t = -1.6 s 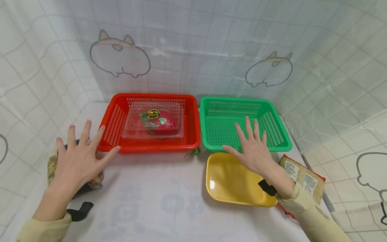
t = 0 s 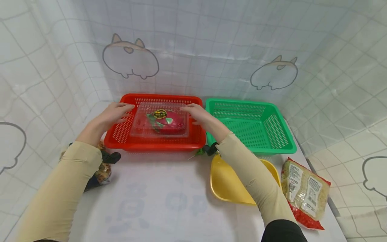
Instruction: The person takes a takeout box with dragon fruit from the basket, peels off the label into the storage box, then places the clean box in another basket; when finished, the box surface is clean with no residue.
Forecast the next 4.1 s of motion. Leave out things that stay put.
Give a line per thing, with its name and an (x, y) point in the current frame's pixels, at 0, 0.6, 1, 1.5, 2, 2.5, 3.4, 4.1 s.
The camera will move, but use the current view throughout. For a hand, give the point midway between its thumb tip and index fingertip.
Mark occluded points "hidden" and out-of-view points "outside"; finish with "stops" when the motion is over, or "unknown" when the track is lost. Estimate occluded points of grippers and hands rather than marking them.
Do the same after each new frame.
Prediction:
left hand: (126, 105) (129, 108) (128, 110) (130, 112) (131, 113) (131, 114) (130, 111) (129, 111)

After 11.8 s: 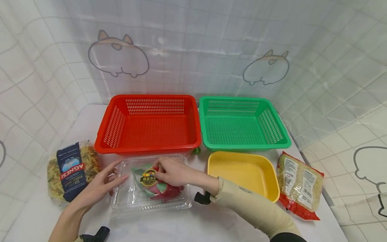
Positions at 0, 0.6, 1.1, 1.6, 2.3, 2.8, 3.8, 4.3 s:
black and yellow label sticker: (149, 178) (149, 178) (149, 178) (149, 178) (150, 176) (152, 173) (172, 170) (186, 165)
right hand: (148, 174) (147, 173) (148, 172) (147, 173) (149, 172) (151, 170) (170, 167) (182, 165)

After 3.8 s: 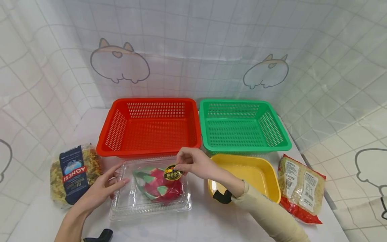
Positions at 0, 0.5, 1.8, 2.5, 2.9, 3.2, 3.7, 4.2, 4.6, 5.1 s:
black and yellow label sticker: (172, 173) (186, 168) (219, 168) (217, 172) stops
right hand: (170, 169) (182, 168) (216, 171) (215, 173) (215, 174) (213, 174) (209, 175) (211, 175) (215, 175) (218, 176)

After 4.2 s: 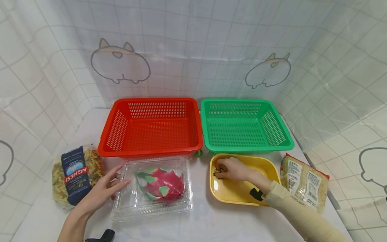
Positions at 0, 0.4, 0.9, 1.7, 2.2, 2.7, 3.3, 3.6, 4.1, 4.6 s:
left hand: (120, 173) (119, 172) (119, 172) (119, 173) (119, 173) (119, 173) (118, 171) (116, 173) (113, 180) (108, 184)
right hand: (213, 175) (217, 175) (220, 176) (213, 162) (186, 169) (175, 169) (176, 170) (176, 170) (176, 173) (178, 175)

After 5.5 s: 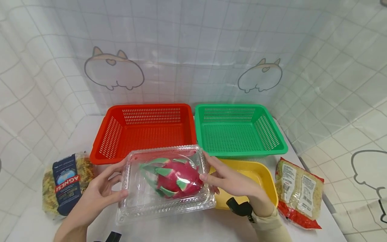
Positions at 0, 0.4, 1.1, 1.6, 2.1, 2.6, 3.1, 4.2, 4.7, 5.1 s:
clear plastic takeout box with dragon fruit: (166, 182) (179, 167) (196, 152) (205, 149) (212, 145) (218, 143) (224, 140) (235, 130) stops
left hand: (121, 175) (137, 159) (159, 143) (168, 138) (176, 134) (183, 131) (189, 128) (203, 116) (206, 121) (207, 123)
right hand: (195, 164) (207, 154) (223, 141) (230, 138) (237, 135) (242, 133) (248, 129) (256, 120) (254, 121) (254, 124)

